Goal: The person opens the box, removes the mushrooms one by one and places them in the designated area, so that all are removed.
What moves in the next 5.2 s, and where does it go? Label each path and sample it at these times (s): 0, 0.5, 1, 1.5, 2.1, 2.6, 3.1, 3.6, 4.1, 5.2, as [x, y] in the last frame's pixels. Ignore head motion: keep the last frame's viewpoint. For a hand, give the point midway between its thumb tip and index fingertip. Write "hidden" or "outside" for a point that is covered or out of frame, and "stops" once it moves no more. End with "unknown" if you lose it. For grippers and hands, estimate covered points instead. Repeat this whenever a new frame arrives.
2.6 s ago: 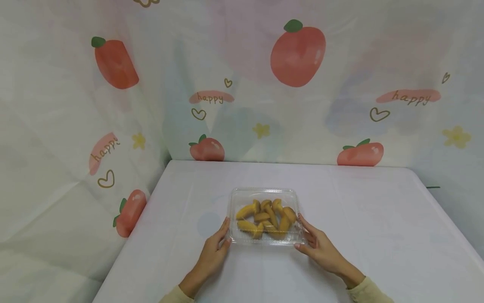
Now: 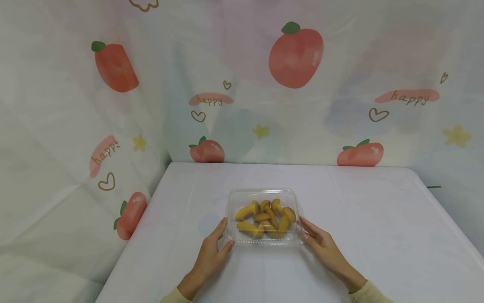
clear plastic clamshell box: [264, 217] [264, 217] [264, 217] [264, 216] [264, 215] [264, 214] [264, 213] [264, 211] [264, 208] [264, 205]
left hand: [239, 229] [238, 229] [238, 226] [237, 220] [235, 212] [233, 204] [233, 197] [234, 189] [237, 180] [237, 169]
right hand: [308, 225] [309, 225] [308, 223] [310, 219] [312, 214] [314, 206] [313, 198] [312, 192] [310, 183] [306, 172]

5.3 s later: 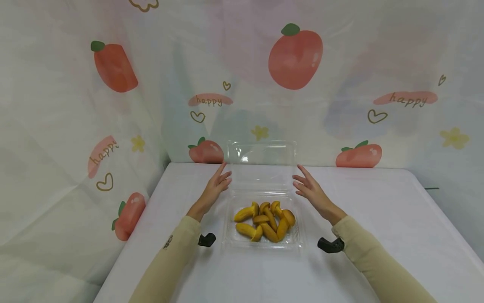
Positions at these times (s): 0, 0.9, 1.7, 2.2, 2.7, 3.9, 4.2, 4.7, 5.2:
right hand: [304, 173] [297, 179] [298, 182] [303, 182] [305, 183] [302, 191] unknown

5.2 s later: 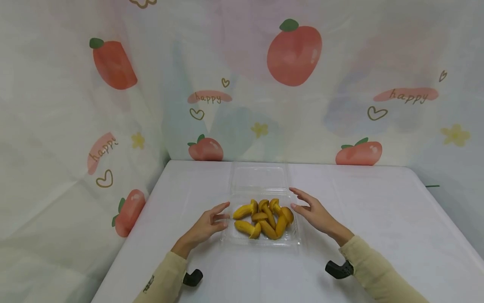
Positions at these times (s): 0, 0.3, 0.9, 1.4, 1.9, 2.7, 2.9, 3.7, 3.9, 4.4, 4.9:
yellow mushroom with brown cap: [284, 220] [284, 220] [284, 220] [284, 220] [284, 220] [284, 220] [284, 220] [287, 215] [286, 208] [298, 198] [309, 198]
right hand: [298, 196] [298, 198] [295, 202] [292, 204] [293, 212] [294, 213] [293, 213] [296, 208] [297, 202] [304, 192] [311, 189]

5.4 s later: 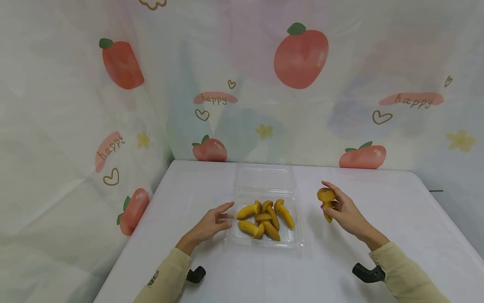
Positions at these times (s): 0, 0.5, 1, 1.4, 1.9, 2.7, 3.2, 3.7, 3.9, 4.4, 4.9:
yellow mushroom with brown cap: [327, 203] [328, 207] [317, 210] [316, 210] [319, 205] stops
right hand: [329, 194] [331, 200] [321, 203] [320, 203] [321, 202] [322, 191] [304, 194] [296, 202] [293, 203] [291, 207] [290, 211]

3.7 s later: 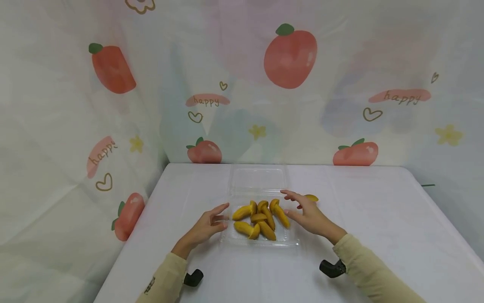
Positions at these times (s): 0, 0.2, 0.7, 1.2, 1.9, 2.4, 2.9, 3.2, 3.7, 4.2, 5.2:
yellow mushroom with brown cap: [279, 212] [279, 212] [279, 212] [278, 211] [278, 211] [279, 206] [283, 198] [287, 197] [297, 195] [309, 195] [329, 205]
right hand: [291, 201] [287, 202] [285, 206] [285, 210] [283, 209] [285, 204] [291, 194] [295, 193] [306, 191] [318, 191] [339, 200]

